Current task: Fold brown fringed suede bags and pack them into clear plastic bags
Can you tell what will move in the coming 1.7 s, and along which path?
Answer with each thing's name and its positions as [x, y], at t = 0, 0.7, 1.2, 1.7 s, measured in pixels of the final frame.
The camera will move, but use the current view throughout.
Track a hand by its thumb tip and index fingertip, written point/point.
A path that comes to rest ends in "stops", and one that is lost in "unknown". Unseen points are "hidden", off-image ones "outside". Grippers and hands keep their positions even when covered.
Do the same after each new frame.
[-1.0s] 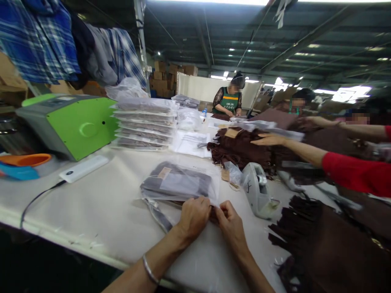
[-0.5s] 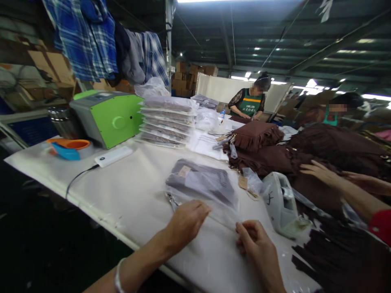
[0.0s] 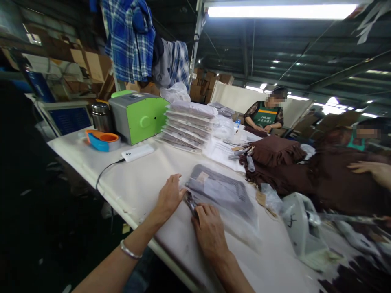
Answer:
clear plastic bag: [221, 202] [210, 184] [211, 180] [207, 183]
folded brown suede bag with tag: [221, 194] [209, 181] [207, 177] [203, 180]
left hand: [181, 188]/[182, 179] [177, 197]/[184, 184] [178, 191]/[185, 176] [170, 195]/[182, 181]
right hand: [198, 218]/[193, 215] [200, 196]/[196, 187] [193, 190]/[190, 179] [192, 187]/[186, 182]

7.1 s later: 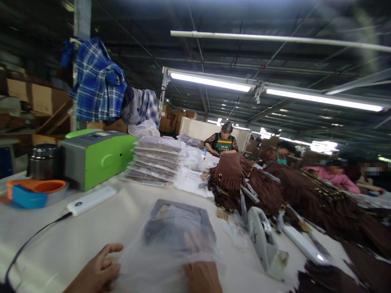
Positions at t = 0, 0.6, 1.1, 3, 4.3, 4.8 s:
clear plastic bag: [171, 243] [176, 252] [180, 255] [173, 253] [175, 253] [172, 257]
folded brown suede bag with tag: hidden [184, 233] [184, 233] [188, 229] [171, 230] [169, 239]
left hand: [124, 258]/[120, 250] [124, 273]/[119, 263] [138, 273]/[138, 259] [214, 264]/[222, 257] [164, 288]/outside unknown

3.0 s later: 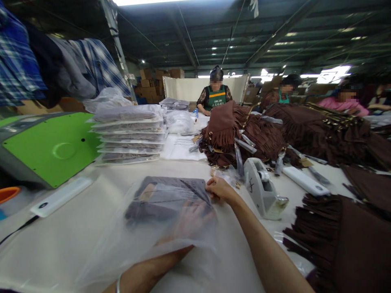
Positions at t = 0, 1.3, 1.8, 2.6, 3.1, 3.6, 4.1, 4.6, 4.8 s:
clear plastic bag: [162, 224] [162, 226] [155, 233] [155, 227] [158, 229] [158, 230] [146, 255] [157, 241] [155, 240]
folded brown suede bag with tag: [170, 202] [128, 222] [139, 224] [147, 224] [152, 217] [157, 219] [159, 214] stops
left hand: [206, 223]/[215, 214] [152, 260]/[160, 261] unknown
right hand: [205, 187]/[207, 186] [146, 267]/[140, 256] [153, 264]/[149, 245] [156, 237]/[146, 217] [148, 235]/[136, 220] [159, 229]/[144, 221] outside outside [190, 274]/[190, 283]

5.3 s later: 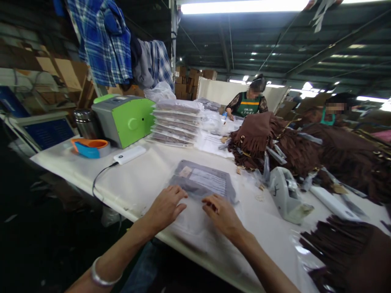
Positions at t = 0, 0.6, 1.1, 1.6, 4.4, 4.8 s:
clear plastic bag: [197, 197] [199, 201] [200, 194] [199, 187] [194, 186] [196, 190]
left hand: [183, 208]/[186, 205] [138, 218]/[156, 211] [156, 197]/[160, 191] [158, 196]/[159, 201] [213, 215]/[211, 193] [211, 216]/[212, 193]
right hand: [207, 209]/[203, 209] [253, 231]/[240, 220] [245, 243]/[236, 228] [248, 216]/[242, 212] unknown

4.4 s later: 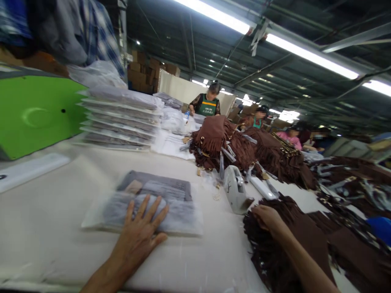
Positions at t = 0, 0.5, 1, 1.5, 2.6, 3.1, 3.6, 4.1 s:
clear plastic bag: [147, 205] [150, 209] [147, 210] [145, 204] [155, 211] [153, 212] [142, 209] [150, 201]
folded brown suede bag with tag: [153, 200] [149, 202] [149, 203] [150, 201] [149, 206] [146, 210] [135, 205] [152, 199]
left hand: [170, 237]/[169, 209] [168, 239]/[169, 209] [167, 239]/[168, 210] [168, 230]/[167, 206] [164, 234]/[162, 208] [165, 234]/[160, 209] [164, 231]/[160, 206] [110, 219]/[108, 202]

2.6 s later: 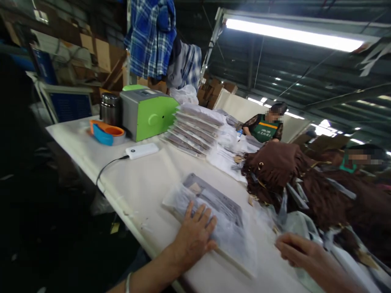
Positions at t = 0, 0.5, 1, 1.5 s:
clear plastic bag: [211, 218] [210, 219] [203, 210] [206, 206]
folded brown suede bag with tag: [211, 212] [210, 215] [203, 205] [209, 205]
left hand: [218, 246]/[217, 219] [218, 247]/[215, 219] [217, 242]/[216, 216] [176, 205]/[176, 190]
right hand: [275, 250]/[280, 256] [188, 202]/[188, 198] [199, 189]/[199, 175] [197, 209]/[201, 193]

